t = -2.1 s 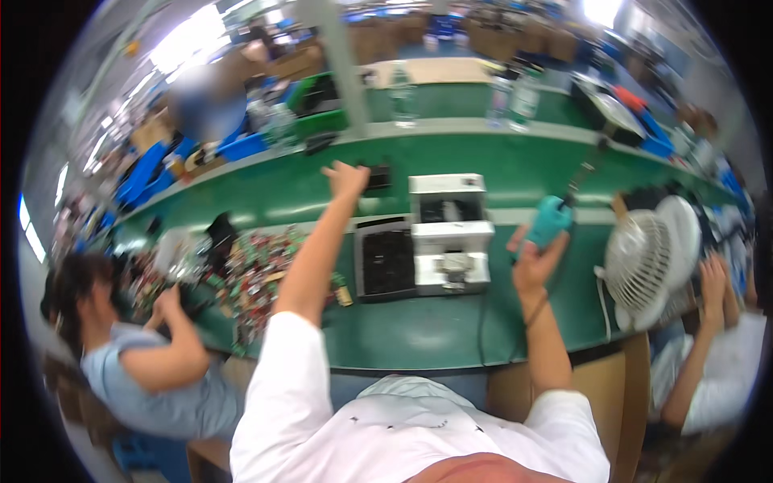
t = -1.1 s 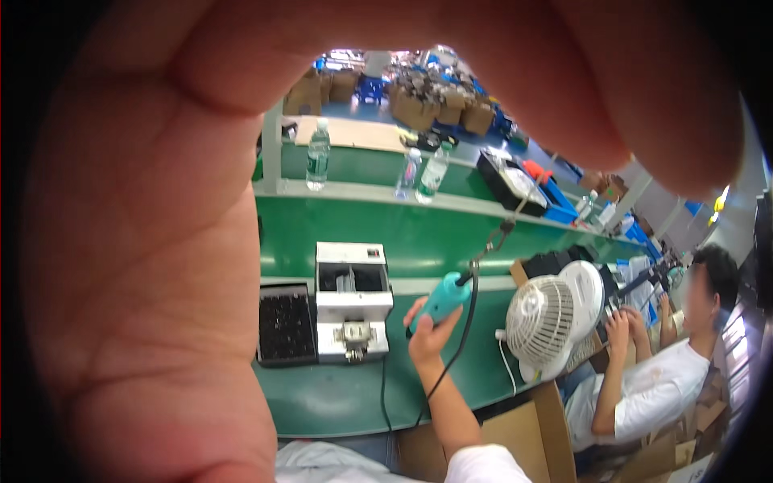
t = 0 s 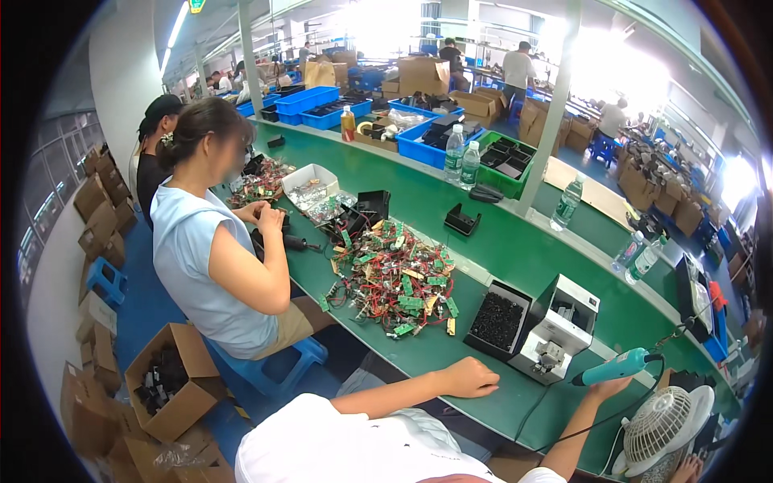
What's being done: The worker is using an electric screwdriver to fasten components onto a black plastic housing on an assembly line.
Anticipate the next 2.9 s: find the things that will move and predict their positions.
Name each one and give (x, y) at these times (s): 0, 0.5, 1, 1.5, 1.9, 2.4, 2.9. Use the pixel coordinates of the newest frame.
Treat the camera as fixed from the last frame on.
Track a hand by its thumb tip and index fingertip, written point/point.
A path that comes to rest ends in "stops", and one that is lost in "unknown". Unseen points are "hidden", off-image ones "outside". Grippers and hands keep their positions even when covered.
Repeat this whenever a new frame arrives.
teal electric screwdriver: (616, 367) (614, 375) (608, 362) (592, 361) (598, 372) (623, 375) (621, 376)
right hand: (633, 363)/(632, 352) (625, 364)/(626, 357) (621, 358)/(617, 352) (623, 357)/(610, 355) (612, 356)/(619, 350) (625, 355)/(627, 352) (622, 354)/(625, 352)

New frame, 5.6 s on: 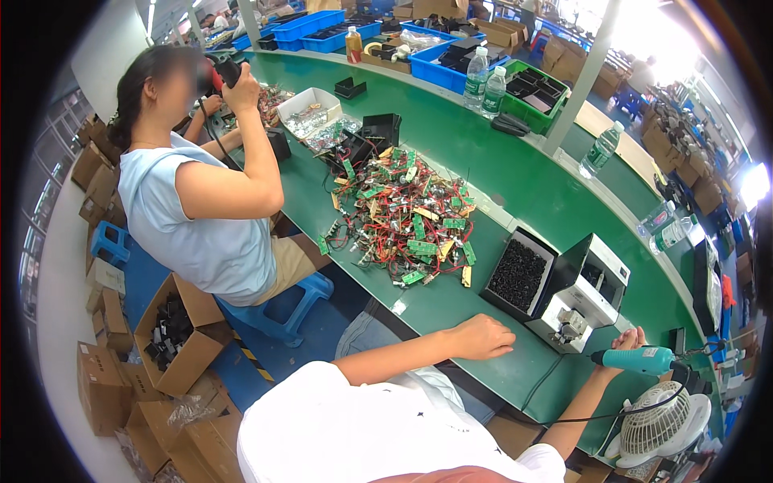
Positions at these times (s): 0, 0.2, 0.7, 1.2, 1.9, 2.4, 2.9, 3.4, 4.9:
black plastic housing: (678, 341) (678, 341) (678, 341) (678, 341) (655, 302) (637, 311) (628, 306) (615, 307) (535, 342)
right hand: (634, 329)/(639, 325) (635, 329)/(639, 325) (635, 330)/(640, 325) (622, 326)/(629, 323) (648, 309)/(659, 314) (655, 288)/(631, 277) (588, 322)/(594, 295) (582, 323)/(586, 303) (639, 365)/(628, 301)

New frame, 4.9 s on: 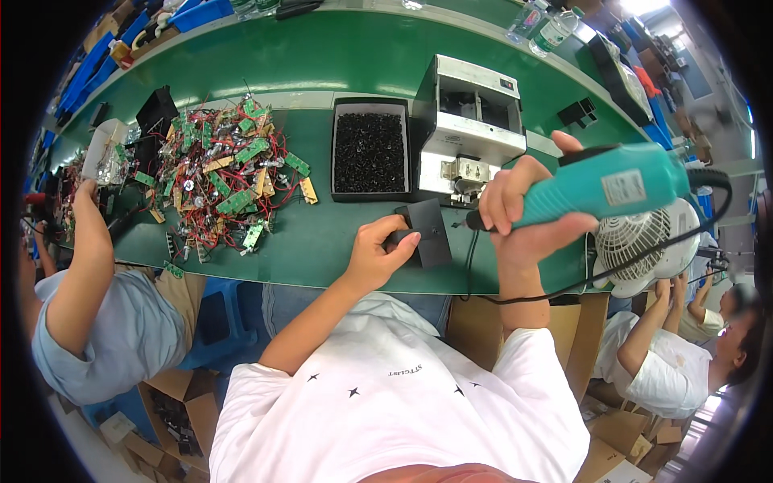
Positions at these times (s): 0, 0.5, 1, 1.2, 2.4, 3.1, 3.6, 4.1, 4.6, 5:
teal electric screwdriver: (586, 188) (564, 191) (590, 242) (609, 207) (589, 233) (589, 233) (591, 196) (564, 157) (580, 187) (554, 185)
black plastic housing: (424, 233) (425, 235) (423, 232) (363, 167) (220, 67) stops
black plastic housing: (576, 114) (576, 114) (576, 114) (576, 114) (487, 92) (401, 136) (412, 230) (417, 231) (419, 234) (424, 234)
left hand: (414, 240)/(406, 243) (414, 242)/(406, 241) (425, 255)/(404, 216) (337, 181)/(322, 145) (434, 100)/(412, 74) (388, 159)/(344, 128) (404, 230)/(393, 217) (411, 229)/(402, 237) (413, 234)/(399, 238) (415, 238)/(402, 239)
right hand: (597, 221)/(533, 122) (570, 241)/(504, 143) (579, 284)/(534, 186) (607, 233)/(566, 174) (595, 125)/(563, 64) (539, 155)/(495, 121) (606, 222)/(569, 137) (586, 190)/(533, 106) (617, 218)/(538, 111) (584, 212)/(496, 144)

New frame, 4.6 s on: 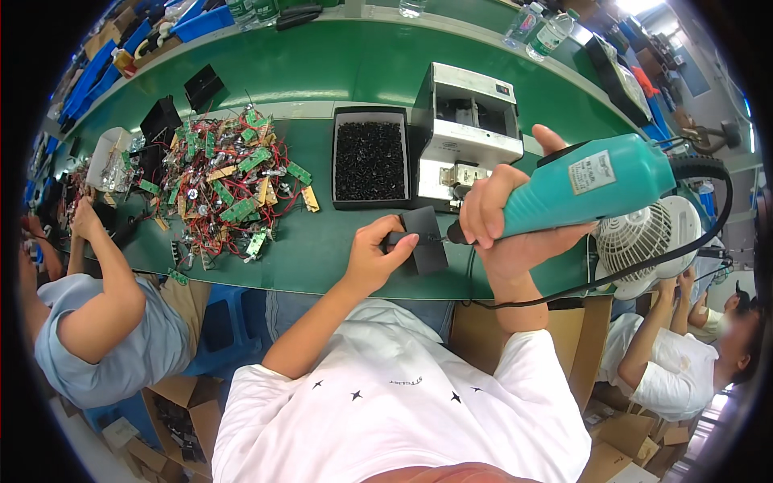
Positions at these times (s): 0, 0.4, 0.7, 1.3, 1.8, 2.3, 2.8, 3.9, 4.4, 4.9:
teal electric screwdriver: (574, 188) (544, 190) (536, 194) (640, 228) (597, 188) (587, 199) (580, 190) (566, 192) (617, 203) (566, 281)
black plastic housing: (420, 240) (422, 242) (416, 242) (358, 183) (359, 52) (153, 89) stops
left hand: (413, 240)/(400, 244) (415, 243)/(403, 245) (428, 253)/(405, 221) (360, 181)/(334, 142) (361, 41)/(349, 38) (398, 245)/(390, 246) (411, 272)/(403, 271) (398, 255)/(387, 258) (389, 256)/(379, 258) (389, 256)/(381, 259)
right hand: (613, 218)/(532, 115) (579, 213)/(490, 149) (557, 207)/(471, 153) (631, 224)/(610, 164) (586, 187)/(569, 150) (585, 173)/(562, 147) (555, 164)/(550, 148) (545, 166)/(539, 151) (548, 157)/(535, 154) (581, 123)/(583, 121)

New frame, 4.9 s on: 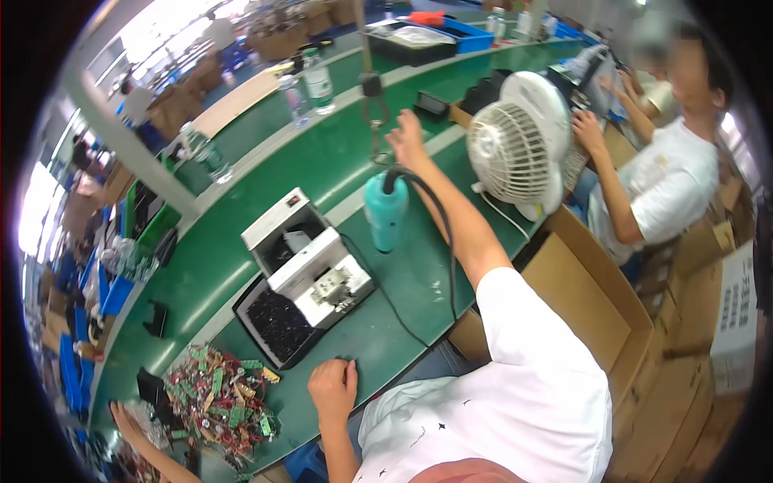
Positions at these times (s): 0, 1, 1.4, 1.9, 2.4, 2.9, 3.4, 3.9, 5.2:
teal electric screwdriver: (385, 210) (385, 210) (385, 210) (385, 210) (385, 210) (376, 238) (356, 213) (351, 229) (372, 246)
black plastic housing: (431, 106) (284, 225) (252, 252) (277, 315) (291, 314) (343, 348) (351, 348) (354, 347) (318, 351)
left hand: (349, 368)/(345, 375) (282, 305)/(210, 268) (218, 321)/(206, 282) (280, 357)/(271, 350) (287, 338)/(288, 351) (336, 357)/(334, 366) (342, 355)/(341, 366) (344, 354)/(341, 366) (302, 378)/(272, 364)
right hand: (392, 121)/(394, 117) (321, 225)/(305, 222) (293, 287)/(260, 260) (286, 304)/(272, 307) (301, 285)/(287, 297) (374, 264)/(346, 229) (356, 249)/(295, 207) (353, 263)/(276, 240) (398, 255)/(328, 271)

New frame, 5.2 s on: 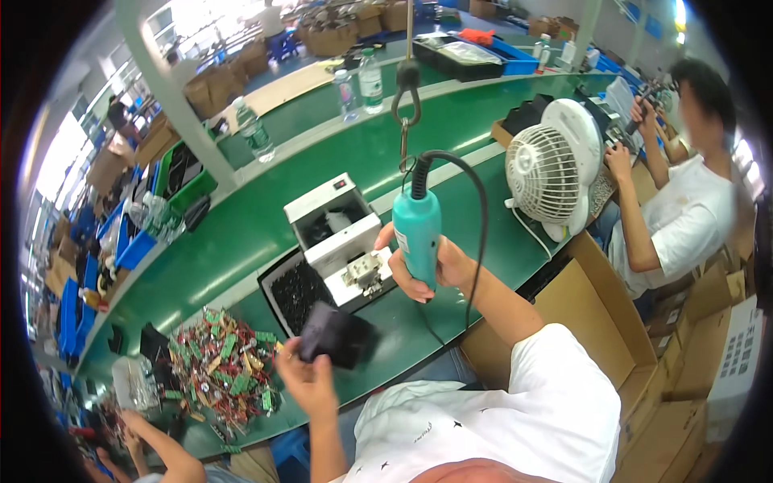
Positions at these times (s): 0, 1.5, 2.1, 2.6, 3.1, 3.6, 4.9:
teal electric screwdriver: (418, 237) (442, 194) (447, 187) (440, 204) (434, 199) (451, 193) (450, 204)
black plastic housing: (337, 336) (107, 399) stops
left hand: (319, 357)/(292, 338) (193, 444)/(108, 429) (222, 360)/(139, 319) (383, 327)/(374, 332) (387, 331)/(378, 335) (402, 337)/(394, 340) (398, 343)/(389, 343)
right hand: (448, 243)/(375, 251) (429, 216)/(445, 186) (435, 208)/(452, 180) (470, 192)/(458, 170) (461, 182)/(445, 175) (454, 188)/(449, 176) (448, 195)/(444, 184)

